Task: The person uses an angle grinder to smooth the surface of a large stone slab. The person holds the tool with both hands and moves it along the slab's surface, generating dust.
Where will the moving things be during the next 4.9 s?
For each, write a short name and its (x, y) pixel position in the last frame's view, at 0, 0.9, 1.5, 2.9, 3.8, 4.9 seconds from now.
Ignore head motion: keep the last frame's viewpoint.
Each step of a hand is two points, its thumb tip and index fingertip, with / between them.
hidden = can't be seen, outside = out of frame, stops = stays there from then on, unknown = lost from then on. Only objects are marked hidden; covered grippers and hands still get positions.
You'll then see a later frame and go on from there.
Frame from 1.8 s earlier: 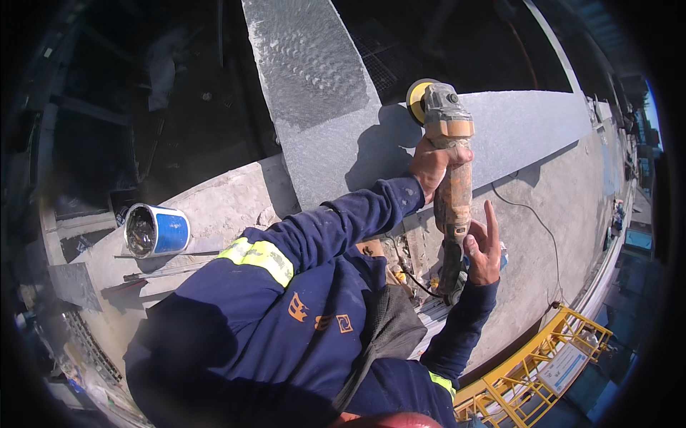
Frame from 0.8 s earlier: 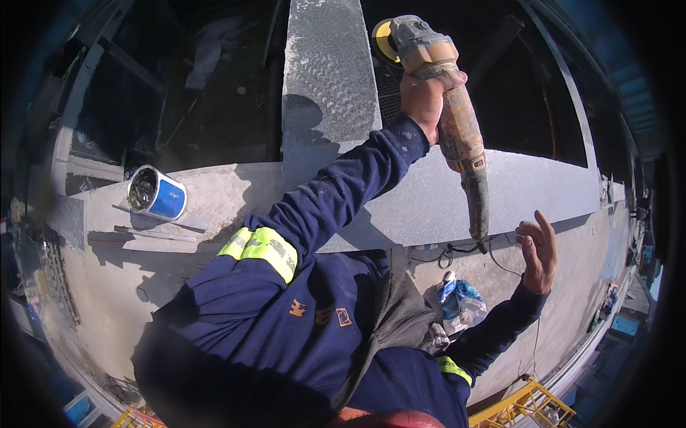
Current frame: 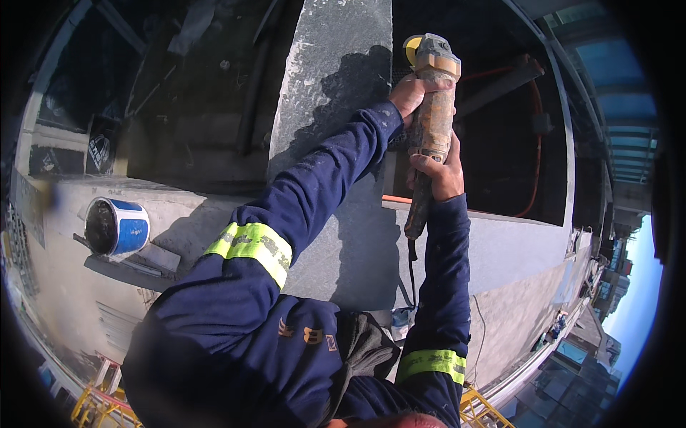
orange angle grinder with yellow disc: (435, 120) (426, 119) (425, 118) (369, 23) (458, 104) (440, 107)
left hand: (449, 85)/(450, 84) (438, 78)/(438, 81) (438, 76)/(440, 79) outside (467, 66)/(456, 51) (455, 77)/(452, 75)
right hand: (416, 159)/(440, 126) (407, 145)/(430, 121) (409, 142)/(430, 119) (454, 164)/(457, 167) (443, 112)/(462, 72) (433, 100)/(452, 79)

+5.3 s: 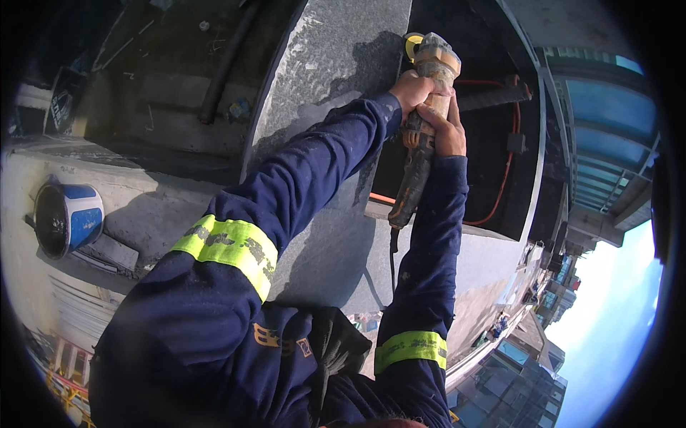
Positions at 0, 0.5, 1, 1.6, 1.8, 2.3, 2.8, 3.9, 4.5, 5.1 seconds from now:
orange angle grinder with yellow disc: (426, 118) (428, 113) (421, 113) (419, 113) (424, 114) (425, 116) (439, 135) (420, 121) stops
left hand: (449, 88)/(446, 86) (448, 83)/(444, 84) (442, 80)/(439, 80) (441, 81)/(437, 80) (446, 83)/(441, 82) (445, 85)/(442, 84) (466, 111)/(461, 106) (441, 89)/(437, 87) stops
right hand: (420, 108)/(445, 89) (419, 104)/(445, 86) (415, 105)/(439, 83) (415, 105)/(440, 84) (417, 104)/(441, 84) (419, 107)/(441, 88) (436, 130)/(463, 114) (415, 111)/(437, 91) stops

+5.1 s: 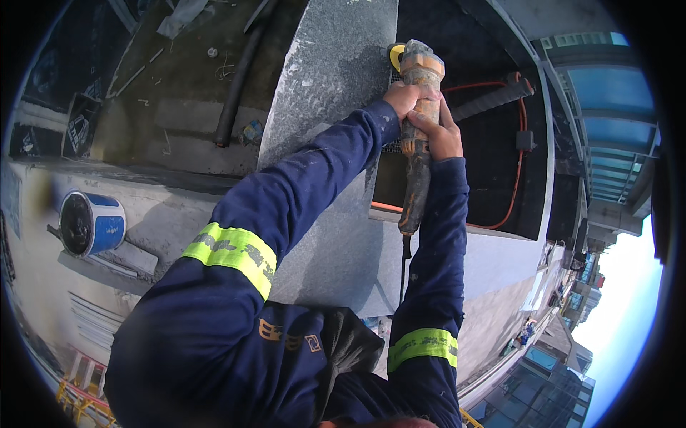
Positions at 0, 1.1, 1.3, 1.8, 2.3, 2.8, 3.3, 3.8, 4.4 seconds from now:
right hand: (411, 114)/(432, 92) (410, 120)/(433, 98) (409, 120)/(432, 98) (403, 123)/(428, 99) (403, 121)/(427, 96) (401, 115)/(427, 93) (403, 120)/(429, 98) (404, 125)/(429, 102) (407, 127)/(435, 108)

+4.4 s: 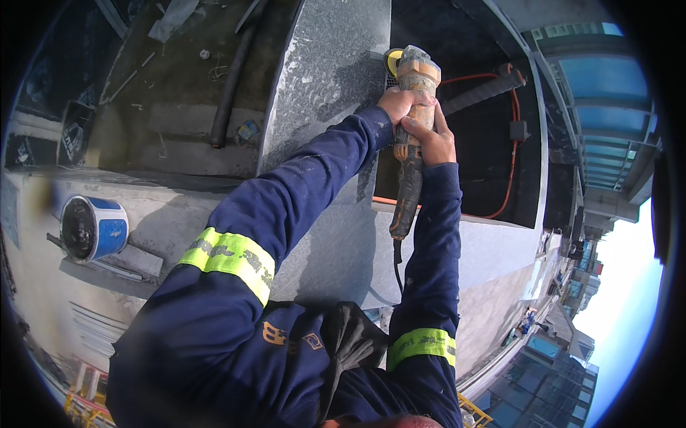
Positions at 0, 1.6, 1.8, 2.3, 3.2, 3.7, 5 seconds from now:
left hand: (429, 97)/(427, 95) (429, 99)/(427, 96) (428, 100)/(426, 97) (429, 98)/(426, 94) (425, 102)/(423, 97) (423, 103)/(420, 97) (429, 111)/(426, 104)
right hand: (405, 121)/(431, 101) (406, 121)/(430, 102) (405, 123)/(429, 103) (404, 122)/(430, 101) (399, 126)/(427, 104) (397, 128)/(425, 104) (402, 135)/(430, 112)

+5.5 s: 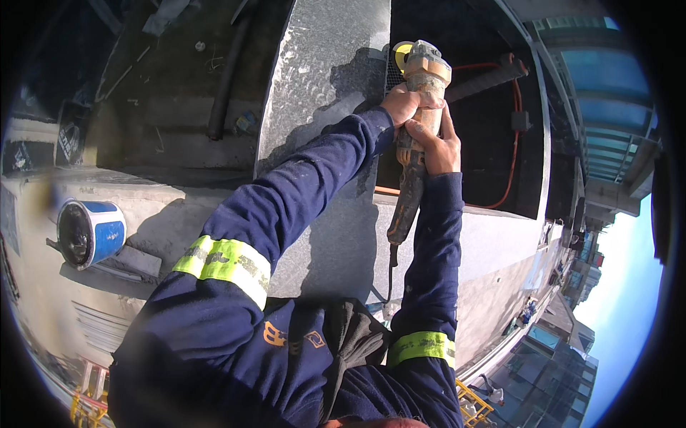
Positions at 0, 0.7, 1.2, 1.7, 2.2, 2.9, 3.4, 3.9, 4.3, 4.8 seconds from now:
orange angle grinder with yellow disc: (418, 131) (413, 120) (461, 148) (521, 240) (482, 5) (461, 137) (430, 138) (429, 132) (426, 131) (432, 132)
left hand: (440, 101)/(436, 93) (436, 91)/(432, 85) (487, 135)/(485, 118) unknown
right hand: (411, 125)/(439, 103) (406, 112)/(434, 92) (460, 263)/(472, 232) (357, 291)/(384, 284) (457, 380)/(559, 369) (450, 103)/(474, 48) (422, 91)/(434, 87) (415, 86)/(447, 88) (414, 84)/(441, 86) (425, 83)/(442, 85)

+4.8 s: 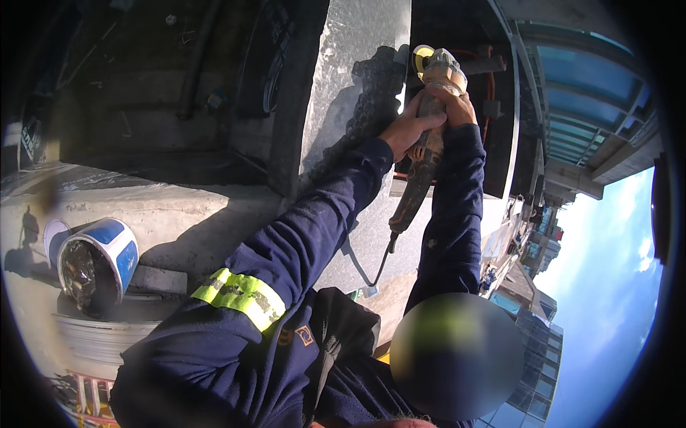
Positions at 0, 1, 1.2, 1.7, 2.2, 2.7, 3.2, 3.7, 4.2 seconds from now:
left hand: (442, 111)/(433, 90) (449, 140)/(429, 104) (448, 146)/(428, 109) (447, 137)/(431, 101) (444, 139)/(431, 105) (445, 138)/(431, 104) (444, 144)/(428, 109) (444, 137)/(429, 105) (445, 130)/(433, 101)
right hand: (431, 85)/(441, 85) (427, 94)/(440, 89) (426, 98)/(439, 92) (426, 89)/(439, 84) (426, 92)/(438, 87) (423, 93)/(438, 87) (423, 96)/(430, 91) (424, 91)/(429, 87) (425, 86)/(429, 83)

